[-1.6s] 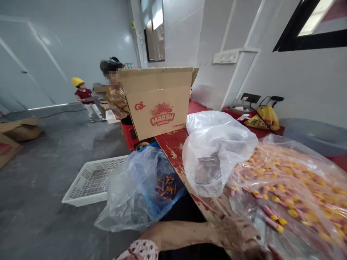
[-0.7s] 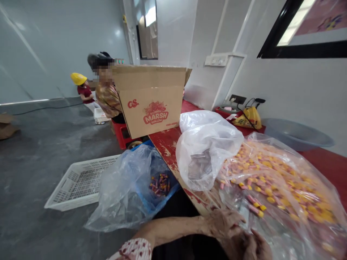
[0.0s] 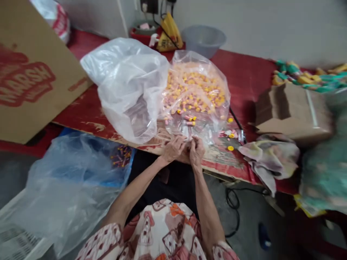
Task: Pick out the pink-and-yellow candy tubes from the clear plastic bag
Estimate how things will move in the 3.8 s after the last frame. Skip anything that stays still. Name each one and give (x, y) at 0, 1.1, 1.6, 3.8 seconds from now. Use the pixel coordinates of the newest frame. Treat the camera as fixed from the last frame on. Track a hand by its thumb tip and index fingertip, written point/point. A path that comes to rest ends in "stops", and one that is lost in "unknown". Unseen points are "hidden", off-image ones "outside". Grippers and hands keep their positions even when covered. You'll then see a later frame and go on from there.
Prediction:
left hand: (183, 143)/(187, 139) (182, 142)/(185, 140) (185, 141)/(188, 142) (198, 140)/(201, 133)
right hand: (193, 140)/(191, 138) (195, 129)/(193, 135) (193, 131)/(191, 136) (209, 136)/(207, 133)

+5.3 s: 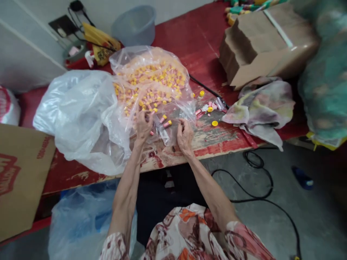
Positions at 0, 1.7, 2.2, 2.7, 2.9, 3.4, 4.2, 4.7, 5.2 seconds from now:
pink-and-yellow candy tube: hidden hidden hidden hidden hidden hidden (175, 110) (182, 123) (186, 121)
left hand: (151, 113)/(150, 113) (165, 133)/(163, 131) (164, 133)/(163, 128) (159, 131)/(158, 130) (161, 131)/(161, 132) (167, 130)/(168, 133) (165, 129)/(165, 130) (162, 129)/(163, 130) (165, 129)/(168, 129)
right hand: (180, 122)/(177, 119) (170, 106)/(169, 107) unknown

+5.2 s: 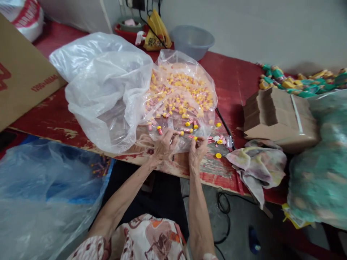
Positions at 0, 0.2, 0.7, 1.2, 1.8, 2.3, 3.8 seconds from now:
pink-and-yellow candy tube: (196, 139) (194, 138) (192, 138) (195, 137) (169, 142) (170, 136) (163, 141)
small clear plastic wrapper: hidden hidden hidden hidden hidden (116, 118) (157, 141)
left hand: (176, 136)/(178, 136) (177, 140)/(179, 140) (174, 138)/(175, 138) (183, 135)/(186, 128) (155, 141)/(161, 139) (129, 122)/(127, 119) (161, 137)/(158, 138)
right hand: (193, 137)/(195, 136) (192, 135)/(192, 139) (194, 136)/(192, 140) (197, 137)/(195, 140) (172, 141)/(172, 145) (170, 136)/(171, 140) (170, 140)/(167, 145)

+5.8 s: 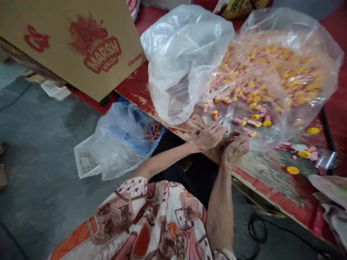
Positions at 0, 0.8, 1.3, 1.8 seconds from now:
left hand: (224, 134)/(228, 137) (219, 134)/(230, 131) stops
right hand: (249, 134)/(233, 135) (239, 133)/(232, 135) unknown

